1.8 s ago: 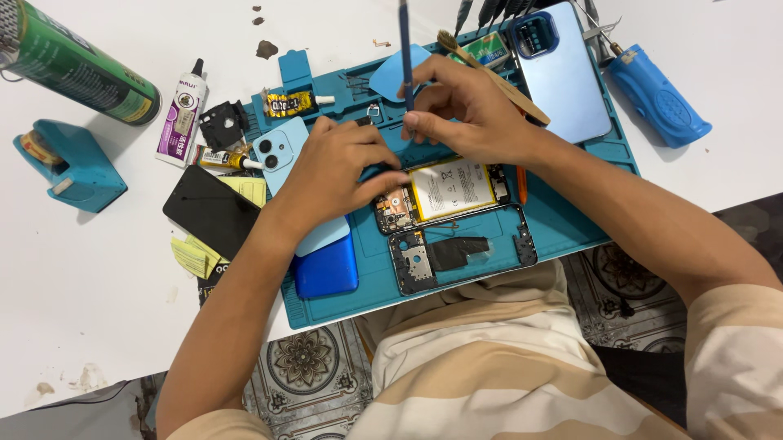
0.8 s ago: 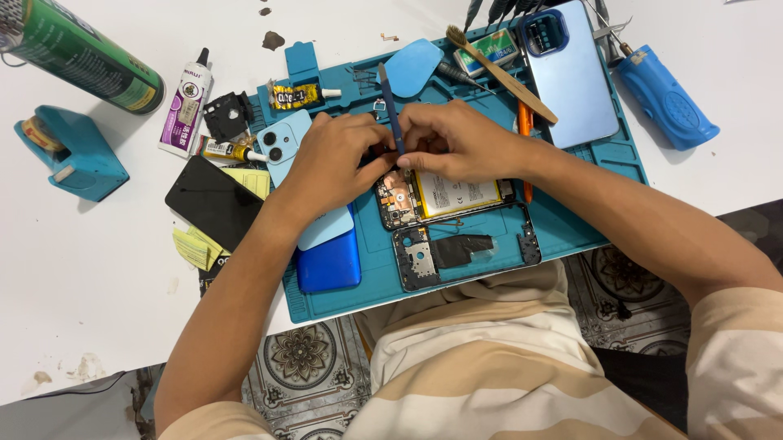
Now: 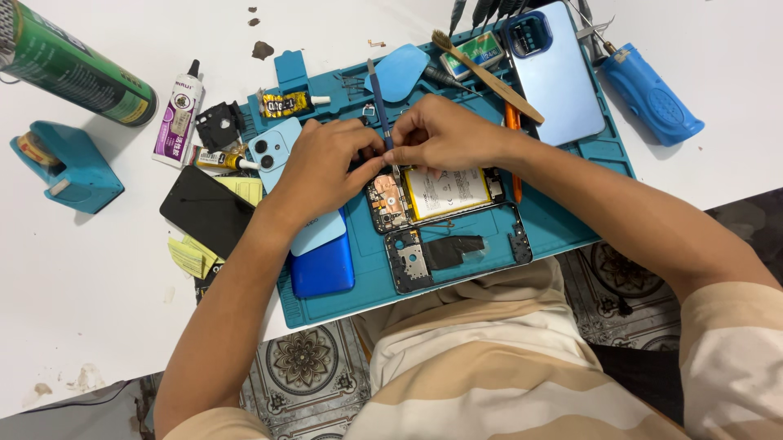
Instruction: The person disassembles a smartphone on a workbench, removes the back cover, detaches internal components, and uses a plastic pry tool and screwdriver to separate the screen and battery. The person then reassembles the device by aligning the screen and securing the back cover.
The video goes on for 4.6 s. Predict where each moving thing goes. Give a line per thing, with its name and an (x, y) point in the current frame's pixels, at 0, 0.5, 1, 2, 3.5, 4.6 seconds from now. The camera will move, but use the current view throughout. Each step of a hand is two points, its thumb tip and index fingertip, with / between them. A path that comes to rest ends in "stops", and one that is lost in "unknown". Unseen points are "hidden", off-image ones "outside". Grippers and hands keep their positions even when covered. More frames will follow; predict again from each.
blue pry tool with metal tips: (380, 112) (385, 116) (388, 109) (402, 84) (394, 131) (368, 129)
left hand: (384, 165)/(377, 154) (385, 167)/(379, 158) (384, 174)/(382, 158) (382, 245)/(394, 199) (382, 218)/(382, 189) (385, 213)/(363, 188)
right hand: (383, 162)/(398, 166) (387, 164)/(403, 172) (385, 156)/(401, 167) (395, 139)/(415, 150) (398, 181)/(395, 181) (384, 179)/(397, 181)

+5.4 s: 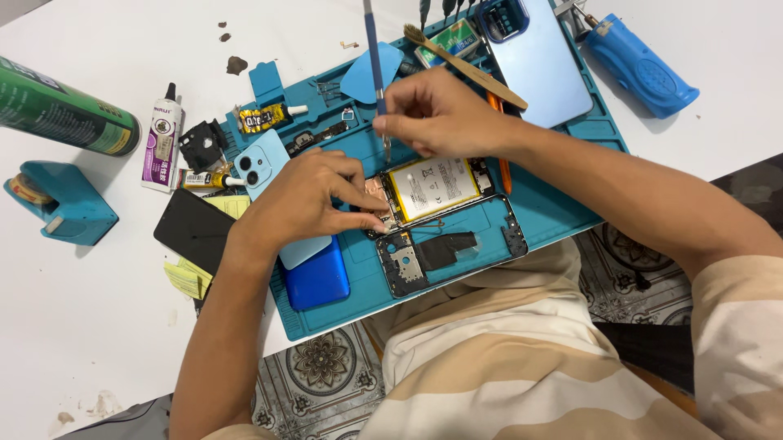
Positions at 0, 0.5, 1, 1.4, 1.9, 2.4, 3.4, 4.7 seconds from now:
blue pry tool with metal tips: (377, 71) (388, 71) (394, 124) (392, 137) (398, 151) (402, 153) (393, 134) (414, 31)
white battery with yellow edges: (433, 186) (433, 186) (433, 186) (433, 186) (433, 186) (433, 186) (433, 186) (275, 182)
left hand: (379, 233)/(386, 210) (383, 245)/(394, 212) (386, 222)/(371, 195) (383, 233)/(371, 175) (391, 224)/(386, 159) (387, 223)/(389, 160) (384, 222)/(387, 161) (259, 160)/(266, 134)
right hand: (376, 129)/(394, 145) (397, 120)/(416, 119) (428, 164)/(444, 135) (430, 160)/(444, 143) (428, 152)/(426, 144) (444, 151)/(421, 141) (411, 171)/(429, 140) (397, 94)/(435, 75)

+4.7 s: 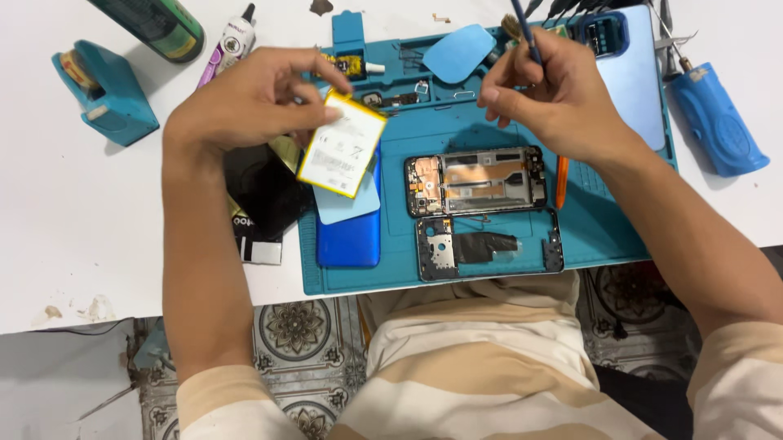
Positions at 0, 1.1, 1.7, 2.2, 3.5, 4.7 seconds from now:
blue pry tool with metal tips: (530, 39) (509, 29) (506, 34) (502, 43) (501, 50) (454, 112)
white battery with yellow edges: (341, 145) (335, 153) (345, 172) (345, 180) (337, 167) (312, 139)
light blue Oppo back cover: (343, 177) (343, 177) (342, 169) (344, 186) (345, 196) (345, 209)
left hand: (336, 120)/(348, 96) (345, 151)/(306, 89) (355, 171)/(324, 104) (355, 182)/(334, 119) (352, 156)/(354, 113) (429, 231)/(418, 146)
right hand: (489, 94)/(535, 87) (484, 95)/(525, 88) (482, 98)/(520, 92) (480, 100)/(518, 94) (480, 104)/(516, 97) (469, 171)/(502, 136)

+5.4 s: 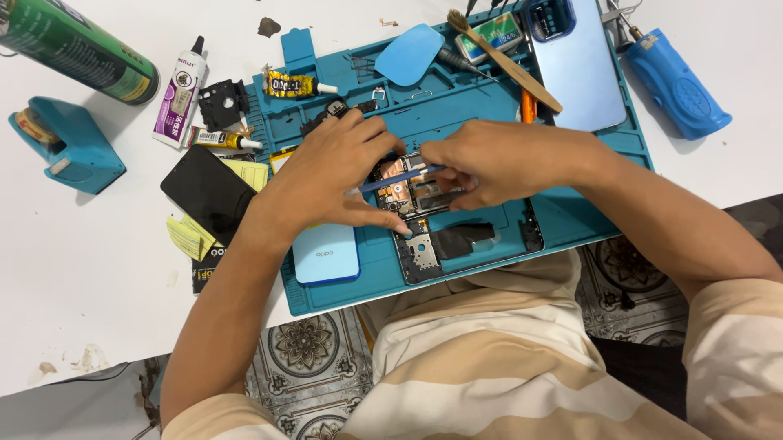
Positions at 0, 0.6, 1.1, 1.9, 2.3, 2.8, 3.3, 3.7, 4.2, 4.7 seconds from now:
blue pry tool with metal tips: (410, 175) (411, 179) (421, 137) (502, 16) (411, 125) (397, 150) (403, 134) (402, 146) (389, 148) (408, 96)
opened smartphone body: (440, 181) (442, 180) (433, 168) (427, 98) (384, 135) (388, 139) (387, 150) (388, 146) (383, 152) (377, 152)
left hand: (403, 239)/(395, 155) (407, 230)/(396, 153) (415, 219)/(397, 145) (380, 112)/(312, 45) (366, 111)/(365, 57) (370, 148)/(358, 46) (376, 151)/(372, 54) (382, 158)/(378, 63) (377, 170)/(383, 67) (348, 143)/(386, 68)
right hand: (459, 210)/(455, 178) (457, 211)/(453, 186) (449, 177)/(473, 153) (456, 78)/(505, 68) (405, 166)/(433, 153) (410, 192)/(433, 171) (409, 185)/(432, 165) (397, 206)/(427, 171) (396, 195)/(429, 178) (401, 176)/(380, 109)

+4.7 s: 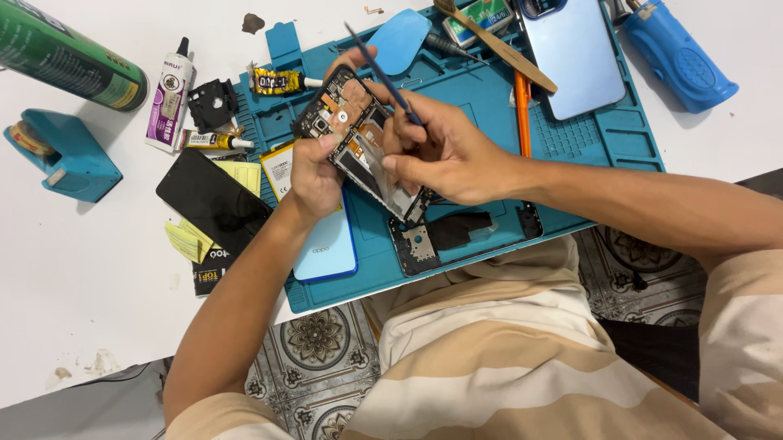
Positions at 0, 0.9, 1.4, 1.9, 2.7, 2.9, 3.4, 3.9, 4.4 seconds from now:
blue pry tool with metal tips: (390, 86) (364, 148) (368, 149) (382, 95) (369, 93) (367, 92) (369, 90) (383, 78) (377, 69)
opened smartphone body: (363, 144) (351, 137) (353, 152) (351, 143) (347, 139) stops
left hand: (333, 137)/(369, 59) (320, 115)/(353, 40) (312, 120)/(362, 46) (283, 103)/(342, 54) (302, 113)/(341, 60) (303, 115)/(343, 58) (311, 107)/(344, 68) (315, 115)/(347, 68) (294, 97)/(337, 40)
right hand: (389, 166)/(364, 101) (385, 216)/(406, 174) (401, 202)/(410, 171) (412, 166)/(434, 131) (378, 190)/(411, 144) (374, 194)/(409, 143) (376, 191)/(412, 148) (390, 161)/(418, 131) (393, 139)/(420, 114)

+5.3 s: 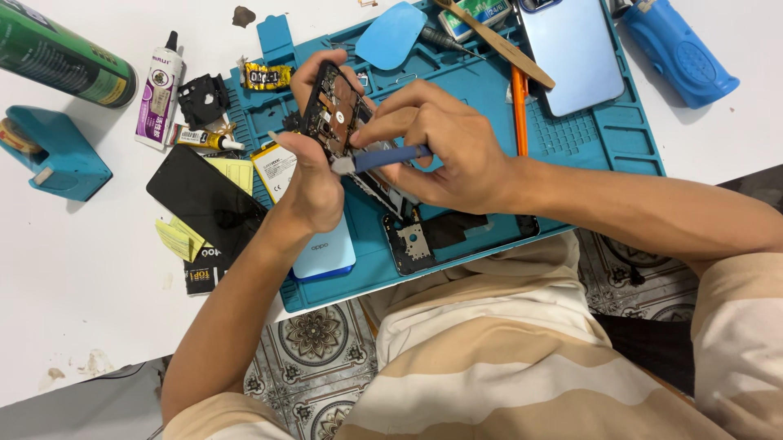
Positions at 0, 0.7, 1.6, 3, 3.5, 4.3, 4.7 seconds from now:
blue pry tool with metal tips: (401, 154) (399, 158) (361, 149) (402, 38) (410, 37) (406, 41) (393, 52)
opened smartphone body: (355, 141) (343, 131) (346, 128) (360, 96) (368, 96) (367, 98) (361, 105)
left hand: (276, 149)/(337, 65) (263, 109)/(324, 59) (274, 97)/(322, 57) (350, 82)/(330, 46) (342, 86)/(310, 31) (340, 94)/(304, 31) (351, 93)/(303, 29)
right hand: (375, 165)/(417, 149) (406, 160)/(431, 146) (405, 194)/(404, 154) (410, 146)/(444, 95) (411, 150)/(442, 93) (413, 158)/(446, 97) (406, 167)/(443, 107)

